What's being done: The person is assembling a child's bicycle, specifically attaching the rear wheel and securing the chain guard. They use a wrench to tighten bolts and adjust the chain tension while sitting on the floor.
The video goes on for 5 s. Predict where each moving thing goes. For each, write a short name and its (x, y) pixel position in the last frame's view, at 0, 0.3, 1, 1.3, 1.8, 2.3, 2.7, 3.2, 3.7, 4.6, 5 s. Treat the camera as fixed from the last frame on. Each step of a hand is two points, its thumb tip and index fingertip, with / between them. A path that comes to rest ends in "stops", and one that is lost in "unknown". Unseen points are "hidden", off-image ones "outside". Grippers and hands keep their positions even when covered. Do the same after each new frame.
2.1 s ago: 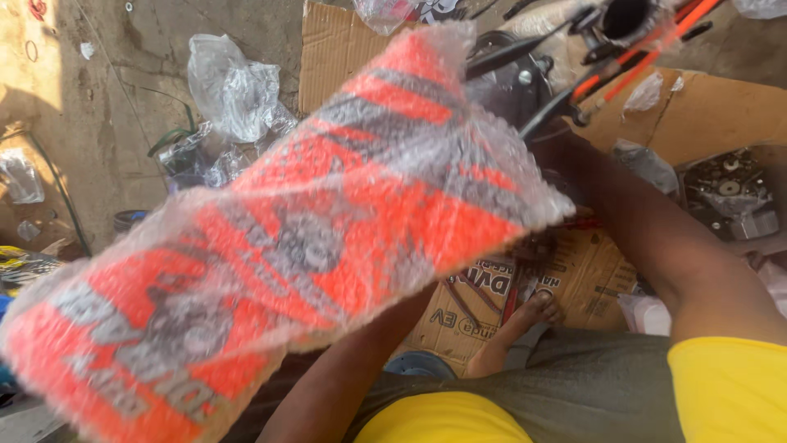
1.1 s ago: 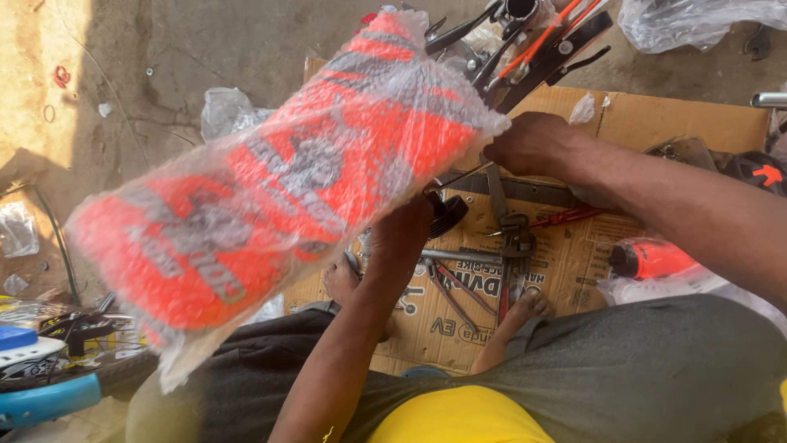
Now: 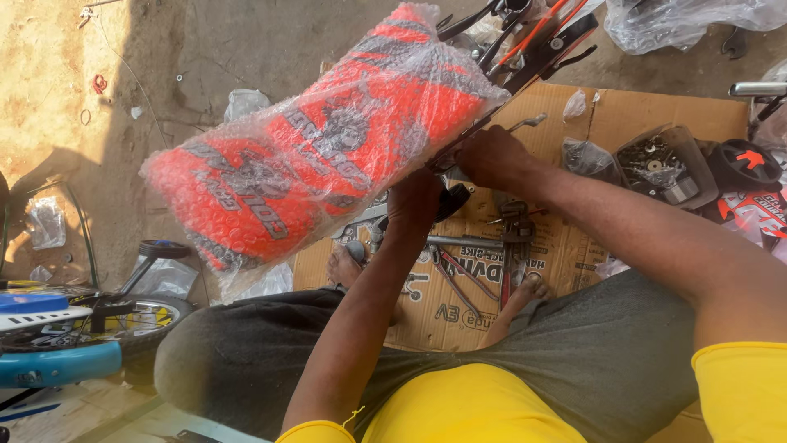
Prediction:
child's bicycle with bubble-wrapped orange seat: (418, 98) (426, 119) (413, 110) (429, 90) (429, 65) (448, 96) (454, 105) (426, 99) (388, 92) (420, 103) (405, 87)
silver combination wrench: (502, 135) (471, 163) (476, 162) (522, 180) stops
left hand: (426, 186)/(424, 190) (428, 196)/(425, 194) (424, 187)/(416, 188) (447, 198)/(445, 190) (359, 42)/(308, 44) (404, 103)/(361, 94) (411, 122)/(359, 116) (370, 177)/(324, 171) (372, 174)/(376, 170) (388, 117)/(377, 107) (337, 16)/(351, 51)
right hand: (468, 163)/(475, 164) (514, 148)/(513, 142) (521, 151)/(510, 151) (545, 128)/(546, 102) outside outside outside outside outside (436, 253)/(419, 201) (391, 320)/(384, 254)

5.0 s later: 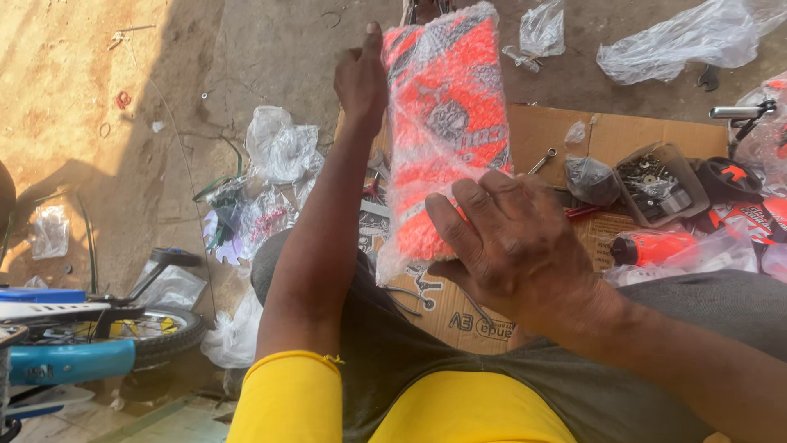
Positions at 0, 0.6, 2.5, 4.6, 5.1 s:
child's bicycle with bubble-wrapped orange seat: (440, 74) (443, 70) (381, 109) (347, 117) (353, 117)
left hand: (373, 23)/(379, 59) outside (318, 73)/(318, 81) (460, 75)/(440, 56) (464, 170)/(477, 155)
right hand: (434, 269)/(434, 199) (458, 253)/(462, 222) unknown

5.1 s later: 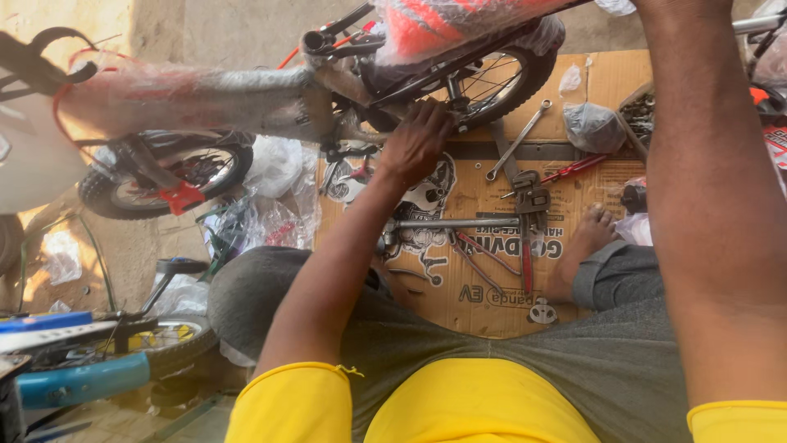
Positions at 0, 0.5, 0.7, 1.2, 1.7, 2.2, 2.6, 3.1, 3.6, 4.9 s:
silver combination wrench: (519, 140) (519, 140) (519, 140) (519, 140) (519, 140) (519, 140) (519, 140) (519, 140) (514, 121) (498, 100)
left hand: (442, 136)/(453, 118) (447, 125)/(448, 113) (452, 126)/(458, 114) (451, 137)/(462, 123) (457, 135)/(458, 122) (454, 129)/(460, 119) (456, 126)/(460, 120) (454, 120)/(457, 114) (459, 118)/(453, 117) (464, 131)/(456, 118)

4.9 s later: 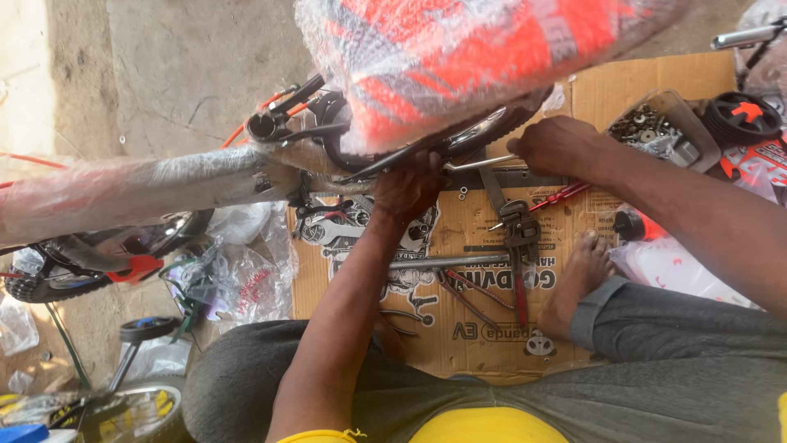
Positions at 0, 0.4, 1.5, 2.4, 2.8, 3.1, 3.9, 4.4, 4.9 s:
silver combination wrench: (486, 162) (485, 167) (450, 239) hidden hidden hidden hidden hidden hidden
black training wheel with orange star and bracket: (744, 131) (744, 131) (744, 131) (744, 131) (744, 131) (744, 131) (744, 131) (752, 157) (661, 199)
small plastic bag of pedals: (583, 152) (583, 152) (583, 152) (583, 152) (583, 152) (584, 154) (554, 176) stops
clear bag with white plastic panel: (689, 271) (689, 271) (689, 271) (734, 296) outside stops
orange water bottle with black cap: (642, 224) (642, 224) (642, 224) (693, 226) (721, 246) stops
left hand: (445, 171)/(435, 155) (439, 172)/(440, 159) (432, 166)/(446, 149) (491, 207)/(486, 202) (515, 203)/(512, 200) (514, 207)/(511, 203) (501, 210)/(500, 202) (513, 213)/(513, 205) (665, 208)/(678, 162)
right hand: (521, 150)/(531, 154) (526, 167)/(527, 166) (466, 223)/(461, 209) (613, 221)/(625, 203) (658, 231)/(668, 220) (588, 170)/(619, 139) (706, 174)/(732, 167) (739, 158)/(752, 158) unknown

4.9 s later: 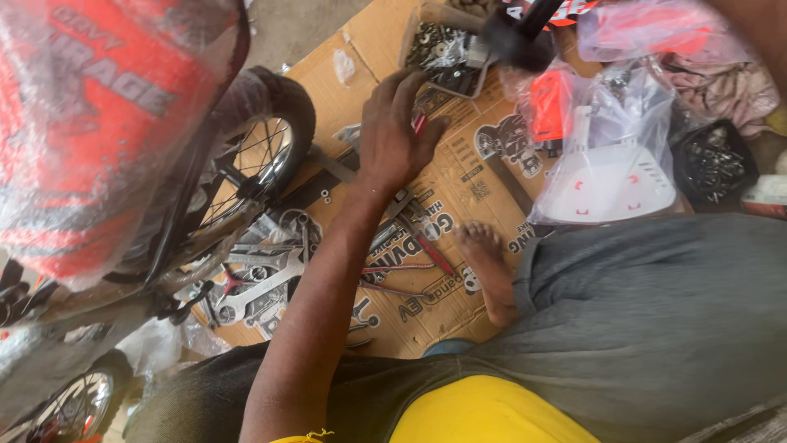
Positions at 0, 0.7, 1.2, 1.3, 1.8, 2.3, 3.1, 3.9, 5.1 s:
black training wheel with orange star and bracket: (461, 102) (408, 201) (358, 227) (348, 229) (264, 237) (267, 242) (274, 218) (268, 220) (266, 219)
left hand: (443, 119)/(420, 76) (410, 176)/(401, 167) (363, 196)/(356, 188) (337, 209)/(334, 195) (252, 223)/(253, 216) (282, 239)/(265, 219) (255, 210)/(239, 198) (258, 209)/(245, 190) (261, 196)/(256, 200)

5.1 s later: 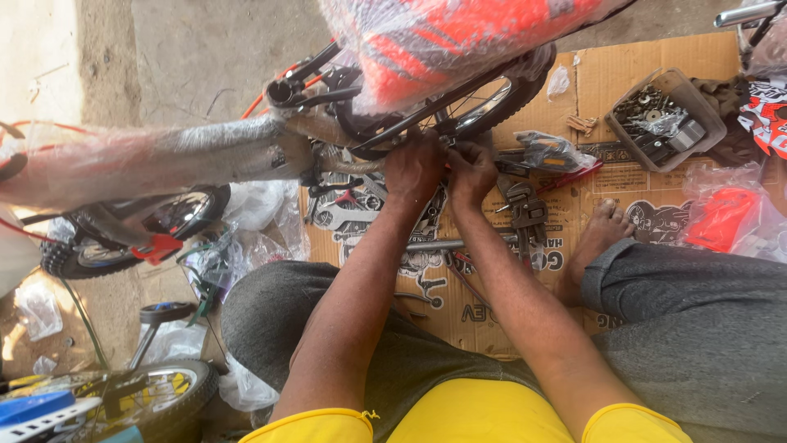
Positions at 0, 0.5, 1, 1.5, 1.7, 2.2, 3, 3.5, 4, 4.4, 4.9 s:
black training wheel with orange star and bracket: (445, 166) (446, 161) (458, 167) (458, 169) (458, 194) (452, 196) (456, 182) (464, 187) (459, 186) stops
left hand: (440, 147)/(432, 148) (442, 150)/(432, 150) (435, 147)/(431, 145) (436, 158)/(435, 142) (431, 164)/(435, 144) (432, 152)/(436, 139) (453, 151)/(437, 148) (450, 145)/(435, 141) (423, 156)/(434, 143) (409, 169)/(419, 165) (470, 133)/(466, 117)
right hand: (451, 147)/(456, 142) (455, 140)/(453, 143) (495, 163)/(485, 172) (480, 147)/(464, 148) (477, 167)/(475, 165) (459, 170)/(463, 175) (465, 151)/(465, 144) (453, 259)/(450, 258) (456, 265)/(456, 262) (415, 295)/(411, 289) (419, 276)/(425, 274)

